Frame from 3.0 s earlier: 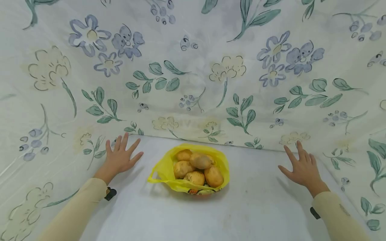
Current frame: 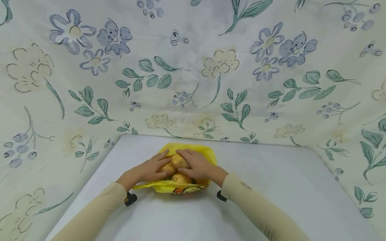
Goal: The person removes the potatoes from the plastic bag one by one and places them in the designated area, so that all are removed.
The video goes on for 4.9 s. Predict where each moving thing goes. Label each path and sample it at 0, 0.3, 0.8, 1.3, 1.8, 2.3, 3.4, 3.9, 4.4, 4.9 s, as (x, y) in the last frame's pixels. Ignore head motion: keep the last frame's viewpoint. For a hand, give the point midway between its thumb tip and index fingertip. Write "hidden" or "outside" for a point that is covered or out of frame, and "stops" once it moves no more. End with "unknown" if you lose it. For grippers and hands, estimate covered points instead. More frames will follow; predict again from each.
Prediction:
yellow-brown potato: (180, 161) (184, 153) (200, 140) (214, 139) (223, 144) (224, 148) (225, 149) stops
right hand: (168, 158) (173, 151) (187, 140) (200, 138) (210, 143) (213, 148) (213, 147) (214, 150) (215, 149) (227, 139)

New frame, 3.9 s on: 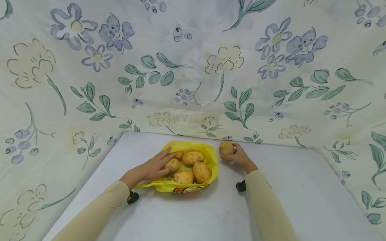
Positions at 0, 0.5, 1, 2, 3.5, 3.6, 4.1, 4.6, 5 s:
right hand: (216, 149) (217, 148) (229, 139) (218, 144) (183, 163) (183, 164) (182, 166) (182, 171) (183, 172)

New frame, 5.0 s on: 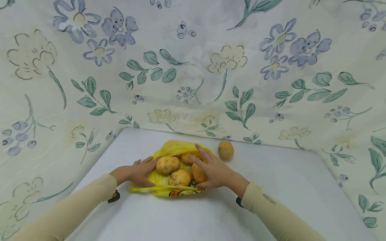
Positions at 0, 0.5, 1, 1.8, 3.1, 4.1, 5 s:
yellow-brown potato: (168, 165) (168, 165) (168, 165) (168, 165) (165, 166) (166, 159) (171, 154)
right hand: (182, 170) (170, 163) (156, 160) (148, 164) (152, 167) (151, 161) (153, 154)

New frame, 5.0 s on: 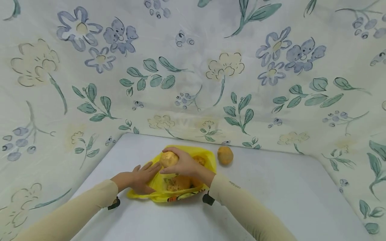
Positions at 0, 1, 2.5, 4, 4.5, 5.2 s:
yellow-brown potato: (169, 159) (179, 156) (226, 136) (245, 149) (241, 153) (241, 155)
right hand: (152, 160) (162, 156) (210, 135) (232, 149) (228, 153) (227, 155)

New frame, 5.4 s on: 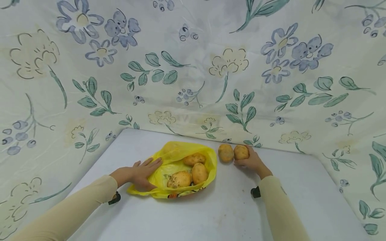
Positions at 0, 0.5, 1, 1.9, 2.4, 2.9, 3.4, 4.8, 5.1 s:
right hand: (228, 152) (229, 153) (236, 148) (237, 145) (233, 143) (224, 140) (211, 142) (183, 157) (176, 162)

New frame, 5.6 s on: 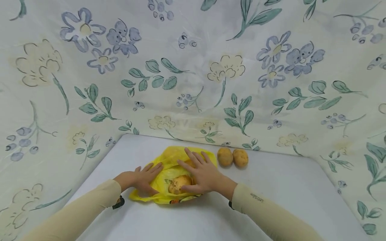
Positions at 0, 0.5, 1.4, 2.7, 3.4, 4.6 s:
yellow-brown potato: (180, 185) (180, 185) (179, 189) (177, 181) (172, 180) (172, 182)
right hand: (170, 173) (168, 177) (164, 183) (164, 181) (159, 180) (159, 183)

